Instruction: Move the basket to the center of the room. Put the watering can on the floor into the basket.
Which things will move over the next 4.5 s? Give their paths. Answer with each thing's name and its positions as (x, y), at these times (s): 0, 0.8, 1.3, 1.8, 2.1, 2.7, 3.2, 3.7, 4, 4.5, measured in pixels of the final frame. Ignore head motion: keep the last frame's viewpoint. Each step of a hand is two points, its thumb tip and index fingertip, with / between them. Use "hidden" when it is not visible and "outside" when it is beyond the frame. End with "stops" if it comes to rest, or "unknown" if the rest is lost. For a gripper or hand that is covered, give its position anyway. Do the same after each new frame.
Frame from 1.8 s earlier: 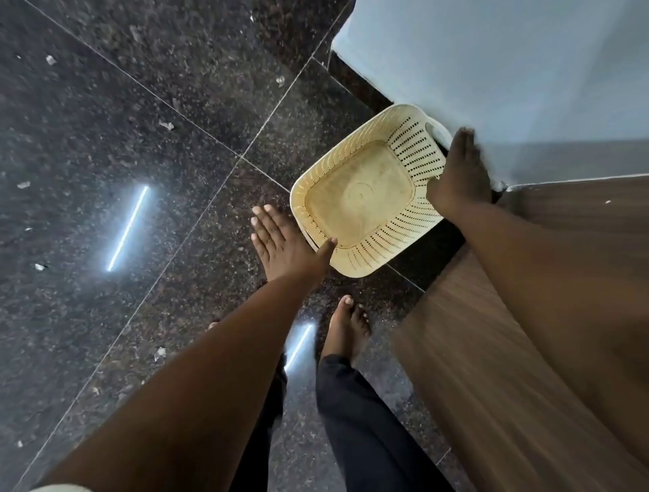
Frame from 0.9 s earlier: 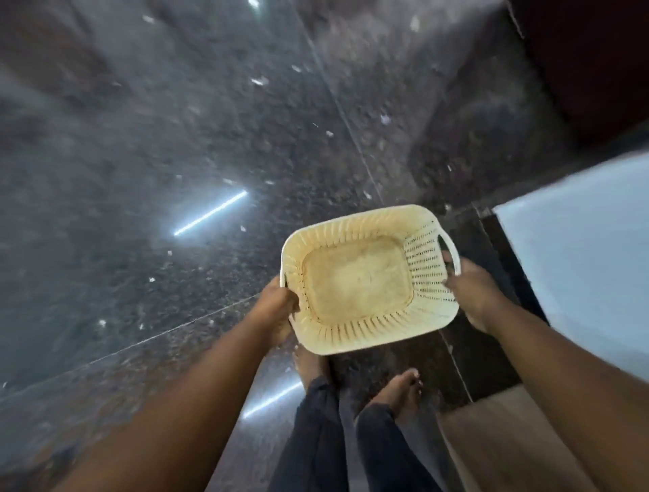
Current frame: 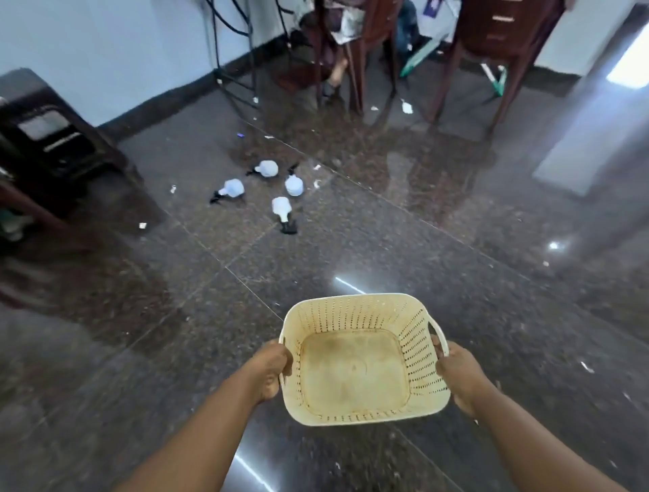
cream plastic basket: (361, 360) (278, 207) (287, 156) (308, 160) (320, 181) (328, 200) (327, 196) stops
white spray bottle with black trigger: (283, 211) (283, 211) (283, 211) (283, 211) (283, 211) (283, 211) (283, 211) (283, 211) (285, 217) (278, 195)
white spray bottle with black trigger: (294, 184) (294, 184) (294, 184) (294, 184) (294, 184) (294, 184) (294, 184) (294, 184) (295, 183) (306, 155)
left hand: (283, 375)/(300, 359) (219, 207)/(234, 199) (239, 143)/(253, 141) (274, 140)/(281, 143) (286, 161)/(291, 160) (298, 190)/(301, 193) (289, 180)/(287, 184) (283, 204)/(281, 210) (288, 212)/(288, 218) (280, 187)/(281, 193)
right hand: (436, 363)/(418, 356) (325, 193)/(313, 193) (322, 154)/(313, 147) (337, 151)/(332, 150) (346, 175)/(343, 179) (350, 192)/(353, 197) (337, 182)/(348, 180) (291, 167)/(286, 165) (297, 168)/(294, 168) (308, 142)/(308, 141)

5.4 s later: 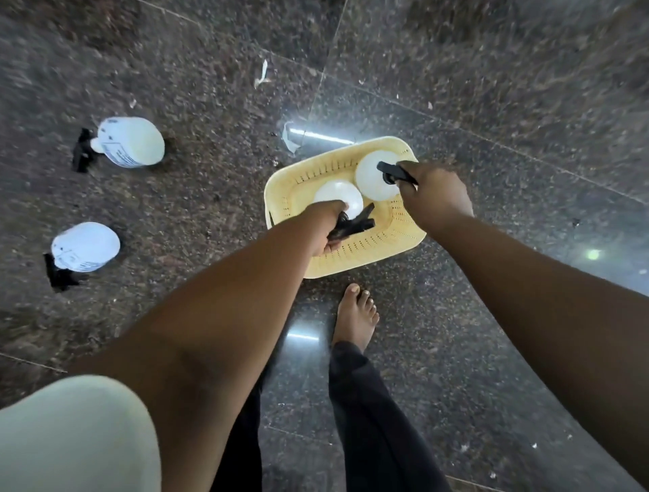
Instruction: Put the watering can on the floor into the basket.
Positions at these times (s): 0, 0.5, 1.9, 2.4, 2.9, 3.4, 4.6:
white spray bottle with black trigger: (341, 203) (331, 184) (325, 189) stops
white spray bottle with black trigger: (83, 249) (83, 249) (142, 253) (155, 284) (193, 320) (294, 278) (319, 259)
white spray bottle with black trigger: (127, 142) (127, 142) (179, 209) (239, 253) (272, 310) (365, 275) (358, 269)
left hand: (348, 207)/(347, 222) (331, 179)/(334, 192) (170, 339)/(174, 335) (124, 282)/(122, 283) (175, 320)/(177, 316) (292, 292)/(280, 266) (293, 254)/(294, 248)
right hand: (406, 180)/(397, 169) (389, 179)/(385, 165) (174, 235)/(179, 189) (195, 238)/(201, 213) (241, 288)/(252, 277) (401, 317)/(392, 286) (374, 219)/(404, 189)

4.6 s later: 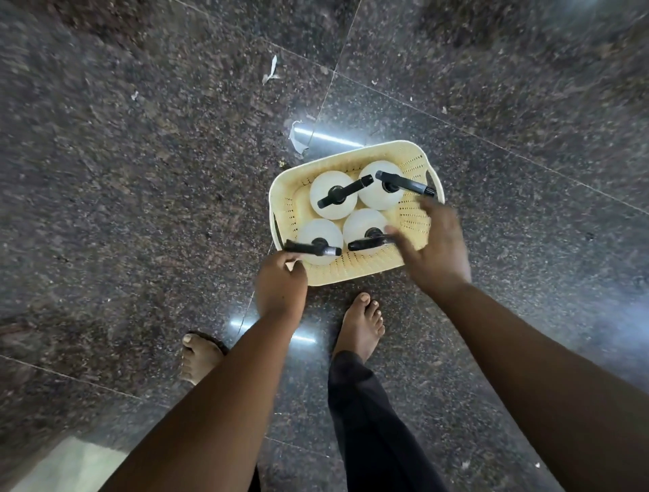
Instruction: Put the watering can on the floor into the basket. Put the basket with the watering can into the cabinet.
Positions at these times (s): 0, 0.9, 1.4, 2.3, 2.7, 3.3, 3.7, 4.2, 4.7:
cream plastic basket: (355, 213) (375, 269) outside hidden outside outside outside outside outside
left hand: (298, 260)/(299, 253) (285, 277)/(292, 268) outside unknown
right hand: (387, 227)/(418, 197) (470, 295)/(465, 289) outside unknown

